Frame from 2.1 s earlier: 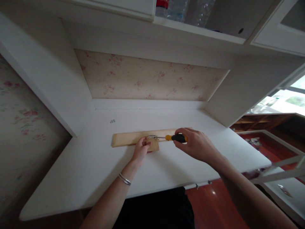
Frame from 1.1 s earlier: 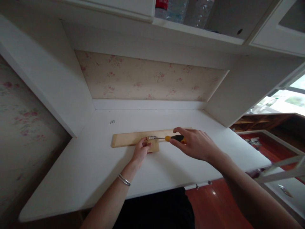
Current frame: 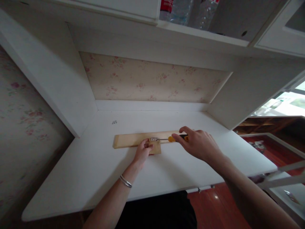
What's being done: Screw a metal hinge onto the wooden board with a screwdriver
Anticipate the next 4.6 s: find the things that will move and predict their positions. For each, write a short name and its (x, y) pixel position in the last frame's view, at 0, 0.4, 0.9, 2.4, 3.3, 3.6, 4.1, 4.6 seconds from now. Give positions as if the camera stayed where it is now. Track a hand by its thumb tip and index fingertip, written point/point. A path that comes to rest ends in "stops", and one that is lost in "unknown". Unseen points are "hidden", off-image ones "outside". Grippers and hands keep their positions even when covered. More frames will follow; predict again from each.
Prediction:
yellow and black screwdriver: (173, 139) (173, 138) (171, 137) (164, 127) (162, 124) (162, 124) (161, 124) (159, 126)
right hand: (176, 138)/(180, 134) (176, 134)/(183, 135) (176, 132)/(178, 128) (163, 121)/(163, 115) (160, 116)/(160, 112) (160, 117)/(160, 114) (160, 114)/(158, 113) (160, 119)/(155, 117)

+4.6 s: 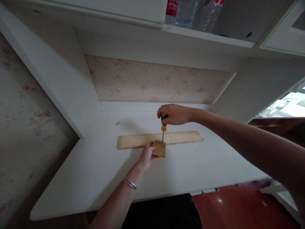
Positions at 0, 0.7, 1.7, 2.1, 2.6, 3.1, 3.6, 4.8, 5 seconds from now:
yellow and black screwdriver: (164, 128) (159, 134) (162, 130) stops
left hand: (157, 148)/(157, 143) (158, 145)/(159, 147) (154, 145)/(154, 148) stops
right hand: (165, 121)/(159, 119) (156, 131)/(152, 128) (159, 121)/(166, 117) (160, 120)/(168, 120) (164, 125)/(161, 120) (158, 125)/(162, 121) (158, 122)/(165, 122) (163, 125)/(157, 120) (157, 122)/(162, 121)

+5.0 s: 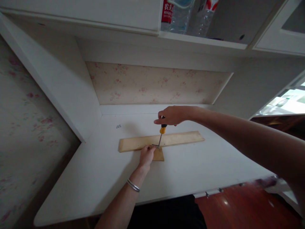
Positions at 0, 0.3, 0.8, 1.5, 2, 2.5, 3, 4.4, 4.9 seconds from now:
right hand: (158, 124)/(162, 123) (162, 127)/(163, 122) (160, 121)/(164, 121) (160, 122)/(164, 120) (162, 122)/(163, 122) (161, 125)/(159, 118) (158, 122)/(161, 118) (163, 126)/(158, 118) (161, 122)/(165, 121)

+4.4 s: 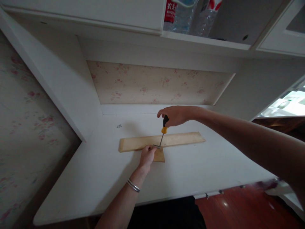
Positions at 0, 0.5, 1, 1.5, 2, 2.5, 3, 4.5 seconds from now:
right hand: (164, 126)/(158, 118) (162, 122)/(166, 121) (164, 122)/(162, 120) (163, 123)/(158, 119) (162, 122)/(162, 121) (165, 123)/(162, 121) (166, 125)/(161, 121) (163, 124)/(164, 122)

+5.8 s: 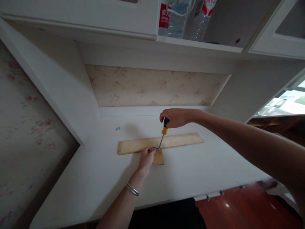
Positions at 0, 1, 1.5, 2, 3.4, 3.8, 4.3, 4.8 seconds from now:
right hand: (166, 127)/(162, 123) (160, 122)/(160, 120) (161, 123)/(160, 121) (166, 128)/(160, 122) (168, 127)/(163, 123) (166, 127)/(161, 121) (165, 125)/(163, 122) (173, 127)/(167, 125)

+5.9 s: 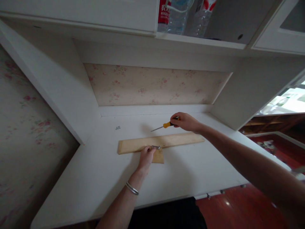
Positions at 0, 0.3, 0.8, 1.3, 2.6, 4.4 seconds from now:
yellow and black screwdriver: (166, 125) (170, 127) (152, 127) (131, 119) (117, 114) (117, 114)
small wooden block: (158, 156) (158, 156) (157, 155) (130, 143) hidden hidden
small metal hinge: (156, 148) (156, 147) (155, 146) (127, 135) hidden hidden
left hand: (156, 148)/(155, 151) (156, 147)/(155, 150) (154, 146)/(153, 148) (126, 135)/(127, 136) unknown
right hand: (171, 121)/(171, 122) (177, 129)/(175, 129) (155, 126)/(153, 127) (132, 127)/(131, 125) (120, 134)/(127, 138) (119, 126)/(120, 126)

